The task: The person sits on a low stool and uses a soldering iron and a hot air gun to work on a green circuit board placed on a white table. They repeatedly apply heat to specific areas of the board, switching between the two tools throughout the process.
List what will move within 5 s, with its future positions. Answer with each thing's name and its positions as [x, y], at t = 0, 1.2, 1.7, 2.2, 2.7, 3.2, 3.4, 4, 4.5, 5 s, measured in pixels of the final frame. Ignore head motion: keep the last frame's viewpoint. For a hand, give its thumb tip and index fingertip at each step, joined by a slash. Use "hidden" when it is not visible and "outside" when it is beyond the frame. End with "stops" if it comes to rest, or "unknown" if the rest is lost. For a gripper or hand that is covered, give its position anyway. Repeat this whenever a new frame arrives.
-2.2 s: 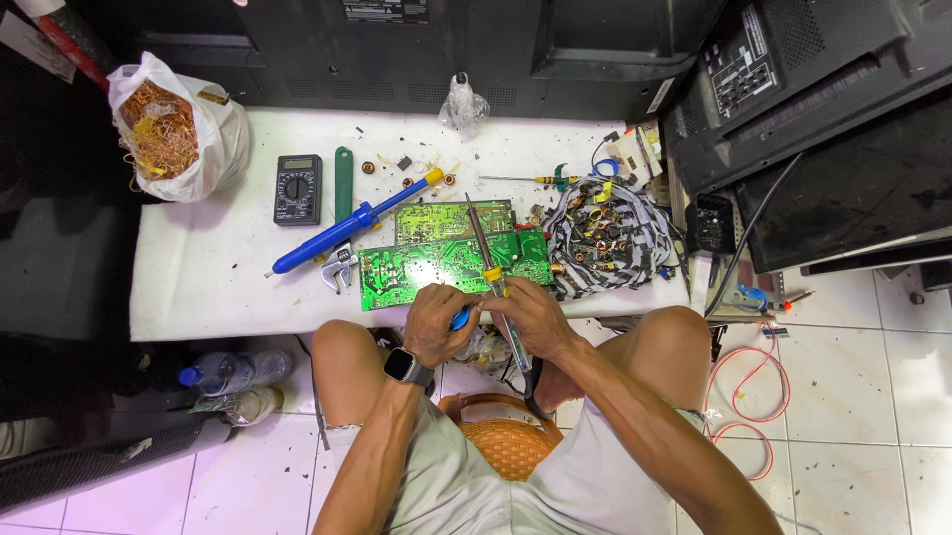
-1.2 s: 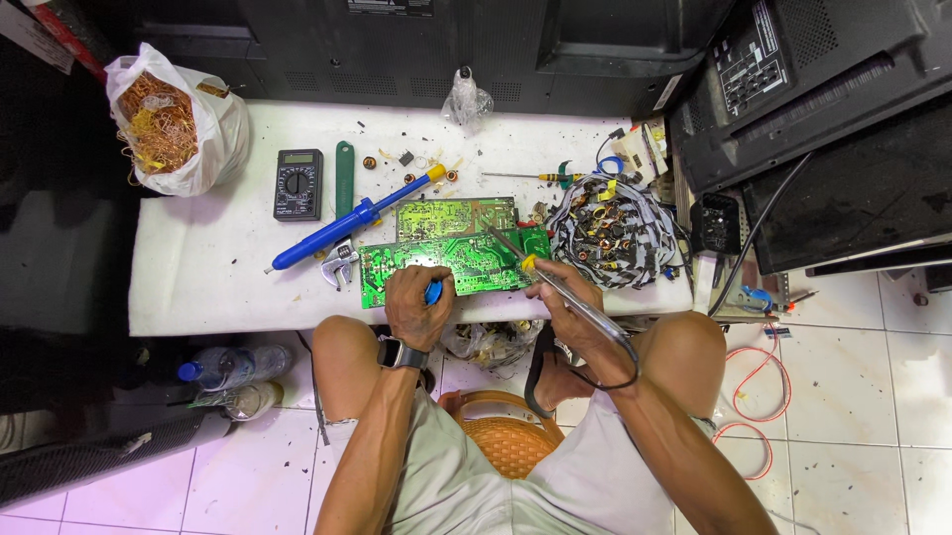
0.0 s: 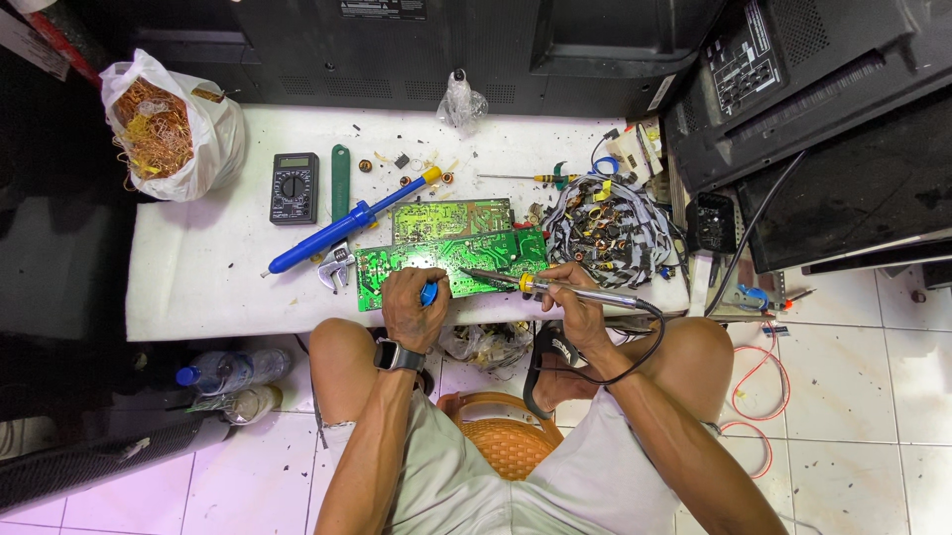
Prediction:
soldering iron with yellow collar: [538, 285] [518, 313] [519, 315] [516, 320] [513, 316] [509, 322] [511, 323] [513, 322] [521, 318] [521, 318]
right hand: [550, 287]/[538, 275] [525, 325]/[518, 312] [525, 329]/[519, 315] [519, 335]/[517, 325] [518, 332]/[510, 321] [510, 340]/[507, 327] [513, 340]/[509, 327] [512, 335]/[509, 318] [523, 334]/[525, 318] [521, 333]/[526, 320]

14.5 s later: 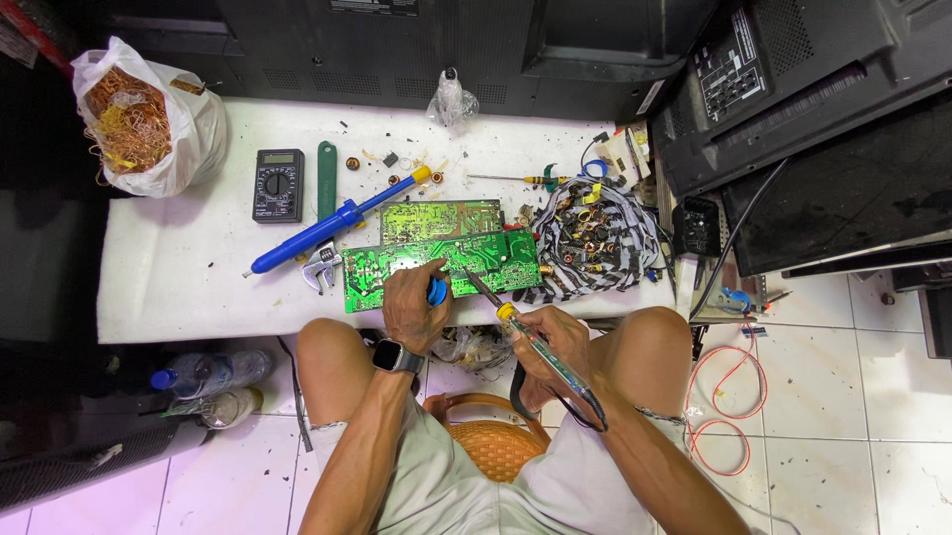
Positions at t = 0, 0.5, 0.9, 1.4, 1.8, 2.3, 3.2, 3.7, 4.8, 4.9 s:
small blue solder spool: [437, 291] [438, 292] [434, 291] [437, 291] [427, 288] [410, 304] [427, 306] stops
left hand: [444, 278]/[444, 262] [445, 277]/[446, 262] [441, 278]/[440, 262] [444, 278]/[443, 262] [433, 274]/[432, 258] [419, 291]/[424, 278] [436, 294]/[439, 277] stops

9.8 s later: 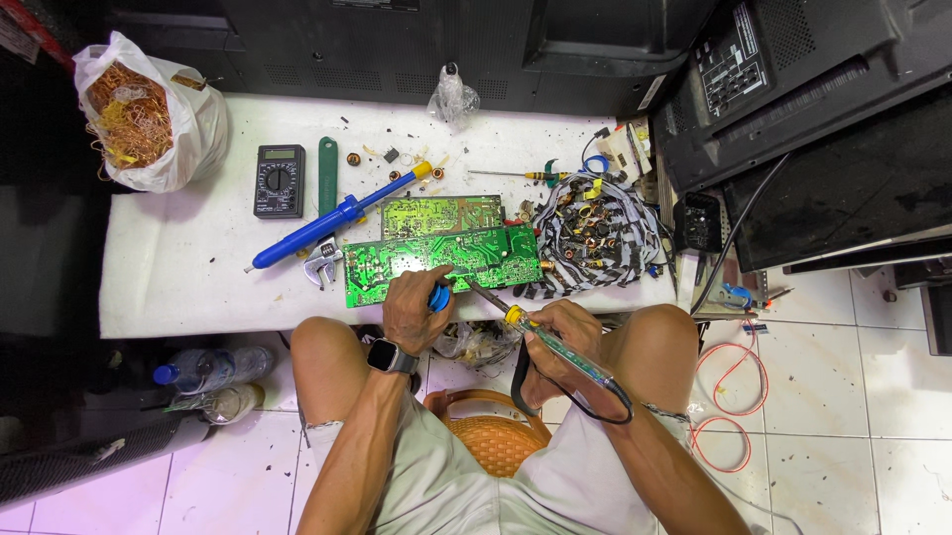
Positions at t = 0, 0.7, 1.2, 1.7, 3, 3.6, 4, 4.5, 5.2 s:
soldering iron with yellow collar: [522, 321] [519, 321] [520, 322] [524, 320] [543, 292] [572, 251] [577, 311] [578, 326] [587, 316]
small blue solder spool: [439, 297] [441, 298] [441, 297] [435, 294] [402, 210] stops
blue desoldering pump: [339, 215] [339, 215] [339, 215] [339, 215] [329, 198] [423, 291] [477, 360] [504, 385] [531, 380]
left hand: [447, 289]/[450, 269] [448, 289]/[453, 269] [449, 290]/[454, 269] [444, 285]/[446, 264] [335, 216]/[317, 184] [410, 294]/[412, 271] [476, 370]/[487, 336] [521, 379]/[524, 374] [578, 373]/[582, 374]
right hand: [527, 332]/[530, 320] [524, 332]/[527, 320] [524, 334]/[526, 321] [528, 332]/[530, 321] [549, 305]/[551, 290] [582, 272]/[579, 254] [599, 335]/[587, 305] [606, 355]/[588, 326] [612, 342]/[598, 316]

